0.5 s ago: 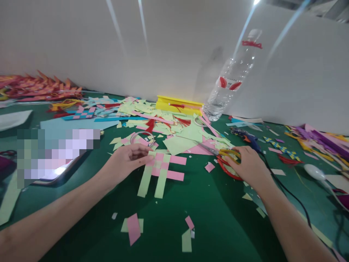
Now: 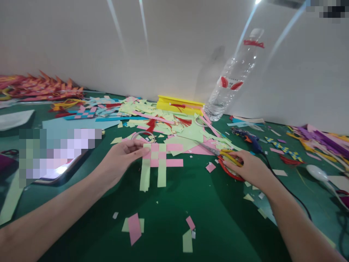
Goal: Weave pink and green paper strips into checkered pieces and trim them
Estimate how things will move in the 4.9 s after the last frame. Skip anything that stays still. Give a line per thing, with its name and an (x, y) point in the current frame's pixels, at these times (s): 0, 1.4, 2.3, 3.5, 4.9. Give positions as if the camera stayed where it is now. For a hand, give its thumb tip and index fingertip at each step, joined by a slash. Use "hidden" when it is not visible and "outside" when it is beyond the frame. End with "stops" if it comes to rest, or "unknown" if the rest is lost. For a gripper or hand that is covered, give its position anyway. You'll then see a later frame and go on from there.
pink and green woven paper piece: (156, 157) (151, 139) (149, 141) (154, 147) (147, 136)
scissors with red and yellow handles: (222, 156) (222, 156) (201, 165) (198, 170) (203, 164)
left hand: (150, 148)/(147, 151) (135, 136)/(133, 137) (137, 141)/(134, 141) (142, 144)/(139, 148) (127, 136)/(127, 134)
right hand: (224, 160)/(228, 157) (226, 161)/(227, 156) (206, 176)/(205, 161) (204, 179)/(201, 163) (207, 172)/(206, 160)

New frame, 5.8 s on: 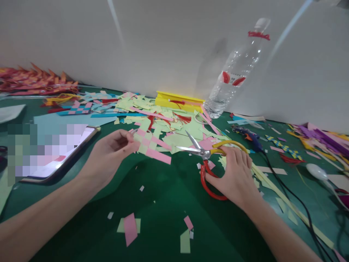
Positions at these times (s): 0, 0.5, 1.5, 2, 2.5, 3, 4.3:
pink and green woven paper piece: (150, 143) (158, 159) (158, 171) (159, 173) (161, 157) (161, 157) (160, 166)
scissors with red and yellow handles: (208, 156) (202, 164) (188, 175) (188, 176) (213, 153) (239, 146) (225, 146)
left hand: (140, 143)/(134, 144) (150, 151)/(154, 153) (165, 168)/(161, 173) (161, 166)/(159, 171) (143, 142)/(141, 144) (136, 140)/(136, 140) (159, 173)/(156, 156)
right hand: (205, 168)/(218, 149) (201, 174)/(214, 152) (190, 181)/(201, 163) (191, 183)/(200, 163) (207, 165)/(221, 146) (227, 148)/(235, 139) (216, 156)/(231, 140)

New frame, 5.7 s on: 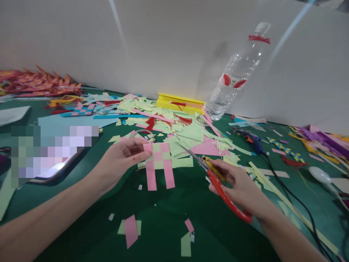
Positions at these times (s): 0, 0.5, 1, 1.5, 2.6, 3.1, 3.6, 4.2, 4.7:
pink and green woven paper piece: (159, 159) (159, 160) (151, 149) (152, 149) (150, 149) (148, 146) (151, 151) (152, 152) (148, 148)
scissors with red and yellow handles: (210, 172) (210, 171) (218, 165) (209, 174) (212, 170) (205, 179) (201, 185) (201, 185) (198, 185)
left hand: (153, 152)/(151, 150) (152, 151)/(150, 150) (142, 141)/(140, 139) (143, 141)/(140, 136) (142, 141)/(139, 136) (140, 139)/(135, 132) (143, 142)/(140, 137) (145, 143)/(141, 138) (141, 141)/(137, 136)
right hand: (206, 185)/(204, 162) (205, 184)/(201, 172) (210, 175)/(211, 156) (207, 186)/(203, 166) (207, 181)/(205, 173) (204, 190)/(203, 166) (203, 196)/(200, 174) (203, 195)/(198, 178) (203, 194)/(198, 179)

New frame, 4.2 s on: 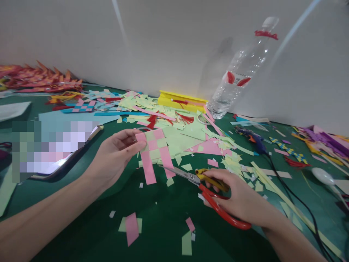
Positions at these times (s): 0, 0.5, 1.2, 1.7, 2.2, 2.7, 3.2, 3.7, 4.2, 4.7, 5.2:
pink and green woven paper piece: (154, 150) (150, 146) (157, 149) (160, 154) (155, 147) (154, 152) (157, 149) (161, 153) (162, 154) (162, 155) (161, 152)
scissors with red and yellow handles: (203, 184) (200, 184) (198, 188) (196, 192) (195, 199) (195, 194) (196, 190) (196, 192) (196, 193) (196, 193) (192, 213)
left hand: (146, 141)/(143, 136) (143, 139)/(139, 134) (149, 146)/(144, 139) (155, 152)/(150, 144) (150, 143)/(145, 139) (149, 142)/(146, 140) (150, 143)/(145, 133) (154, 150)/(149, 137) (156, 150)/(151, 138) (157, 151)/(151, 140) (155, 148)/(150, 139)
right hand: (205, 194)/(199, 177) (204, 194)/(199, 179) (203, 201)/(198, 174) (202, 205)/(194, 180) (204, 209)/(195, 191) (203, 205)/(196, 187) (204, 207)/(198, 176) (203, 210)/(197, 179) (202, 207)/(195, 180) (202, 206)/(195, 181) (210, 222)/(193, 201)

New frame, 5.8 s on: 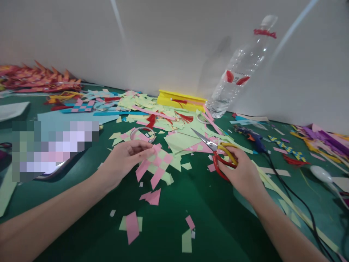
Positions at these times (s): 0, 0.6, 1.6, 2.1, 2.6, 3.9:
pink and green woven paper piece: (158, 164) (159, 174) (163, 185) (164, 185) (167, 180) (167, 175)
left hand: (157, 150)/(155, 152) (161, 158)/(160, 159) (165, 165)/(166, 168) (163, 167)/(166, 168) (145, 149)/(150, 146) (149, 153)/(142, 164)
right hand: (217, 160)/(223, 149) (222, 156)/(227, 146) (171, 169)/(169, 170) (171, 171)/(170, 170) (177, 167)/(174, 167) (180, 163)/(176, 162)

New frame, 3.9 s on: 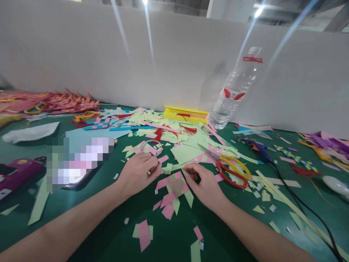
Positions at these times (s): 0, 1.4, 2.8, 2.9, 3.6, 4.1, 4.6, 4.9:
left hand: (158, 164)/(152, 174) (127, 130)/(132, 126) (130, 126)/(133, 127) (130, 126)/(133, 127) (126, 128)/(133, 123) (126, 127)/(133, 124) (128, 128)/(134, 124) (129, 127)/(133, 127)

